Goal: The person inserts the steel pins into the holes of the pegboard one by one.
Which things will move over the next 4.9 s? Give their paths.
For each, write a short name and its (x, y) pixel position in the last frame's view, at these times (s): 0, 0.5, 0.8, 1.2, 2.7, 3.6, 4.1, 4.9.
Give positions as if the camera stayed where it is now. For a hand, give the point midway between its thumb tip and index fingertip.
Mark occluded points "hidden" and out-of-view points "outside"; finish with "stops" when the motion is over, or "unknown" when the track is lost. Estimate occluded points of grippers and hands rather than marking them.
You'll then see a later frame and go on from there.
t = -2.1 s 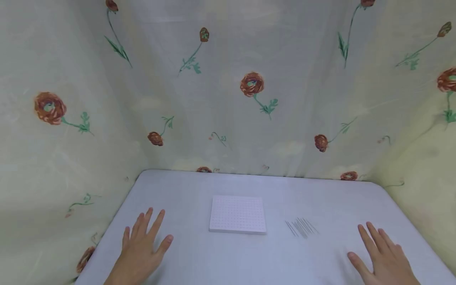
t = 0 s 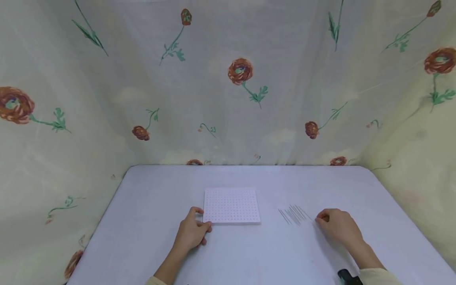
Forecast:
thin steel pin: (306, 213) (306, 213) (306, 213) (305, 212) (307, 209) (311, 212) (310, 207) (285, 203)
right hand: (317, 215) (314, 216) (315, 217) (313, 218) (315, 216) (318, 212) (311, 203) (293, 197)

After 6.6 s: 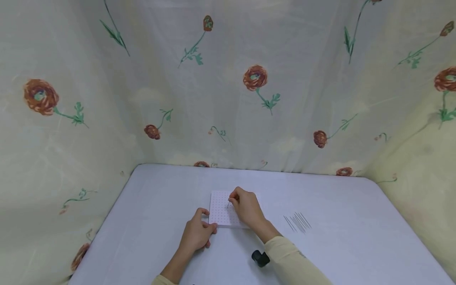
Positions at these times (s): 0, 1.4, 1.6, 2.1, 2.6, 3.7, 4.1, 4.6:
thin steel pin: (306, 220) (306, 220) (306, 220) (306, 220) (306, 220) (304, 218) (308, 216) (312, 211)
right hand: (234, 195) (235, 198) (239, 199) (282, 194) (314, 212) (312, 225) (314, 222) (315, 210)

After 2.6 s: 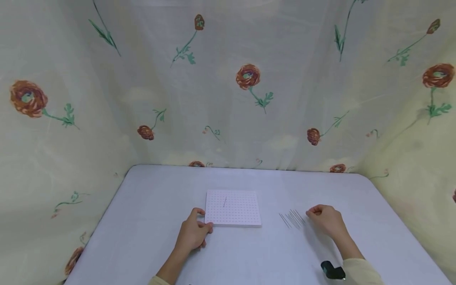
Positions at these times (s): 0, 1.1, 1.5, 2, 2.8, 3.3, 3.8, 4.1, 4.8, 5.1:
thin steel pin: (301, 215) (299, 215) (302, 213) (306, 208) (298, 198) (293, 199) (278, 199) (266, 200) (238, 203) (232, 203)
right hand: (309, 209) (307, 221) (308, 218) (310, 207) (306, 198) (300, 194) (284, 189) (271, 190) (243, 193) (237, 194)

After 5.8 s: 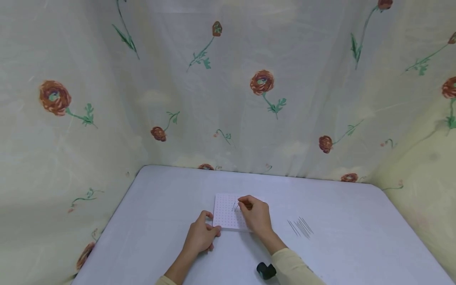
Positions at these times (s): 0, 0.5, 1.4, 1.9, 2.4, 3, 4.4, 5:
thin steel pin: (307, 226) (307, 226) (307, 226) (307, 226) (307, 226) (307, 226) (306, 224) (313, 214)
right hand: (243, 199) (241, 200) (279, 204) (310, 215) (317, 226) (316, 230) (314, 229) (317, 220)

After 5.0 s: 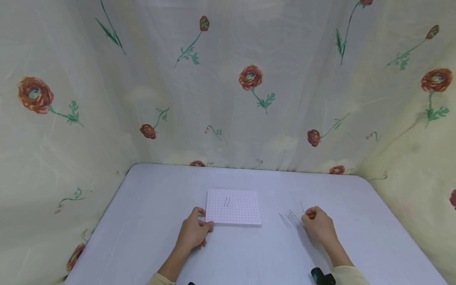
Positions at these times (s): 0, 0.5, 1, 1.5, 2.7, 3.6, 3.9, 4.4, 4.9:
thin steel pin: (302, 207) (295, 207) (289, 208) (286, 212) (244, 205) (233, 204) stops
right hand: (307, 212) (301, 206) (297, 203) (291, 200) (250, 194) (240, 194) (240, 194) (241, 195) (238, 195)

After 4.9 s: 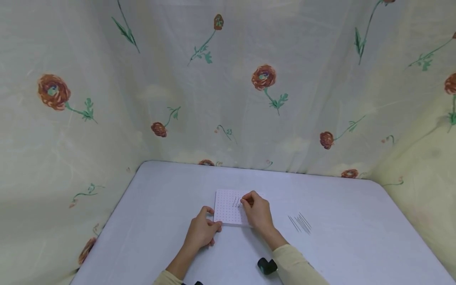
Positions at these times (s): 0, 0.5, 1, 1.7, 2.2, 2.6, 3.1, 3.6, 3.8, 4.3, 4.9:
thin steel pin: (306, 220) (306, 220) (306, 220) (306, 220) (306, 220) (305, 218) (305, 219) (304, 219) (304, 220) (304, 207) (301, 206)
right hand: (246, 196) (254, 200) (300, 203) (314, 221) (313, 224) (312, 223) (311, 224) (311, 225) (311, 225) (309, 210) (305, 204)

